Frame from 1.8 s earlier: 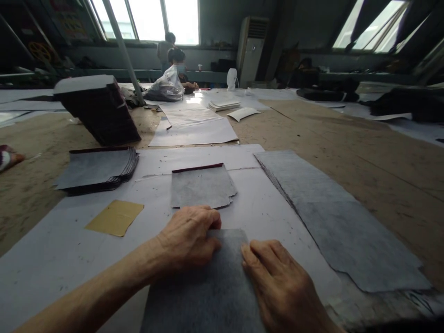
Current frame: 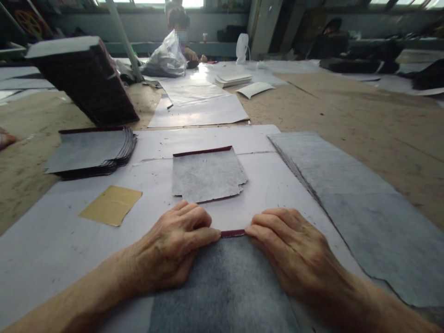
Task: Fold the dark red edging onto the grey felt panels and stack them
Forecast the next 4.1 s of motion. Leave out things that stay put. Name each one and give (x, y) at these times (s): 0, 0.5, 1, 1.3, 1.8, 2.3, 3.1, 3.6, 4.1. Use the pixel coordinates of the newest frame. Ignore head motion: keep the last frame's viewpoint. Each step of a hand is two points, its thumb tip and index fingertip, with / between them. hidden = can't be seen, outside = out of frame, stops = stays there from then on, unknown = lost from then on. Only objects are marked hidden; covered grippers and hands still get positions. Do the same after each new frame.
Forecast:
grey felt panel with dark red edging: (222, 291) (223, 285) (221, 288) (221, 291) (218, 296) (209, 295) (200, 288) (197, 285) (193, 284)
left hand: (199, 237)/(222, 240) (199, 233)/(223, 239) (200, 232)/(221, 239) (200, 232)/(222, 240) (198, 235)/(217, 243) (197, 235)/(216, 233) (177, 240)/(197, 242) (156, 244)/(176, 248) (144, 284)/(168, 274)
right hand: (263, 239)/(249, 232) (269, 239)/(255, 228) (276, 239)/(262, 230) (287, 246)/(260, 230) (283, 222)/(267, 220) (250, 246)/(230, 235) (212, 249)/(198, 240) (208, 248)/(188, 234) (196, 246)/(174, 245)

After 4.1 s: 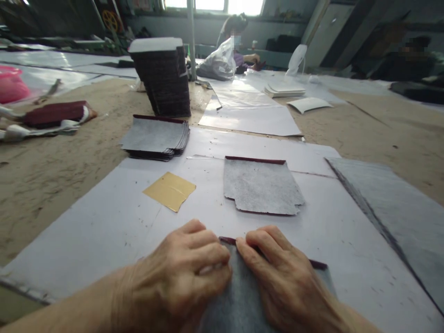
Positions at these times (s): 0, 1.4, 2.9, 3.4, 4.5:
grey felt panel with dark red edging: (264, 301) outside (318, 263) (264, 189) (266, 185)
left hand: (213, 281)/(234, 279) (219, 279)/(238, 245) unknown
right hand: (259, 259)/(233, 249) (263, 254)/(259, 257) (372, 237)/(376, 248) (279, 157)/(282, 161) (280, 152)/(282, 152)

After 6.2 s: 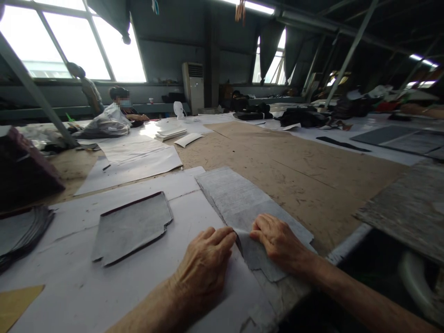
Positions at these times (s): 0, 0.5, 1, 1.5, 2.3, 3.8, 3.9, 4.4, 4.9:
grey felt panel with dark red edging: (274, 245) (273, 252) (271, 263) outside outside outside outside outside outside
left hand: (227, 251)/(241, 240) (228, 246)/(234, 229) (193, 219)/(214, 234) (110, 314)/(130, 294) (123, 288)/(147, 273) (100, 298)/(126, 288) (93, 299)/(118, 290) (93, 307)/(119, 291) (69, 312)/(98, 298)

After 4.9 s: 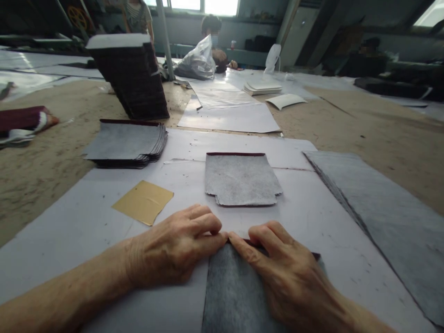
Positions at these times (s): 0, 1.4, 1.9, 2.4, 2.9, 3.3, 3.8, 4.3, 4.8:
grey felt panel with dark red edging: (260, 296) (262, 311) (269, 317) (284, 324) (277, 319) (279, 315) (285, 315) (290, 317) (289, 317)
left hand: (209, 240)/(230, 242) (199, 303)/(230, 278) (215, 289)/(234, 247) (223, 290)/(233, 240) (309, 266)/(312, 255) (305, 257)/(304, 260) (311, 254)/(328, 253) (319, 263)/(333, 264) (312, 247)/(311, 253)
right hand: (260, 255)/(232, 237) (257, 253)/(221, 239) (264, 264)/(237, 244) (353, 281)/(332, 257) (330, 273)/(327, 264) (328, 268)/(314, 240) (321, 268)/(312, 239) (331, 273)/(318, 241) (328, 274)/(317, 243)

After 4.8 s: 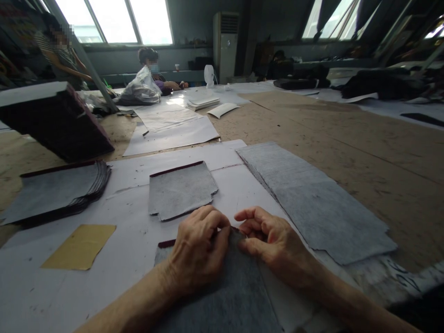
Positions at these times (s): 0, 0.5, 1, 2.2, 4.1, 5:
grey felt panel with dark red edging: (212, 291) (211, 292) (212, 291) (189, 197) (182, 196) (182, 195)
left hand: (225, 227)/(227, 232) (234, 232)/(241, 233) (235, 229)/(230, 241) (161, 167)/(160, 174) (161, 167)/(161, 164) (264, 232)/(275, 225)
right hand: (243, 243)/(236, 222) (244, 241)/(239, 222) (243, 242)/(238, 229) (200, 156)/(204, 161) unknown

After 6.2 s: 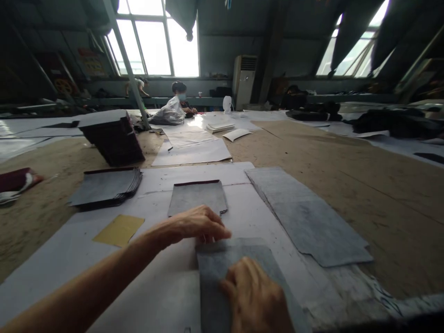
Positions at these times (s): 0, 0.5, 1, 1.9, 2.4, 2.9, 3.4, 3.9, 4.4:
grey felt panel with dark red edging: (243, 291) (201, 288) (204, 282) (202, 279) (199, 279) (194, 274) (186, 269) (183, 262) (181, 263)
left hand: (232, 232)/(226, 239) (194, 244)/(206, 241) (194, 240)/(209, 239) (198, 246)/(210, 240) (199, 247)/(201, 251) (173, 240)/(188, 241) (174, 245)/(187, 246) (150, 251)/(168, 243) (156, 268)/(171, 261)
right hand: (229, 275)/(227, 289) (213, 250)/(205, 247) (231, 236)/(221, 236) (245, 245)/(233, 241) (211, 244)/(203, 244) (213, 242)/(200, 238) (195, 242)/(191, 246) (195, 248)/(180, 240) (198, 247)/(173, 240)

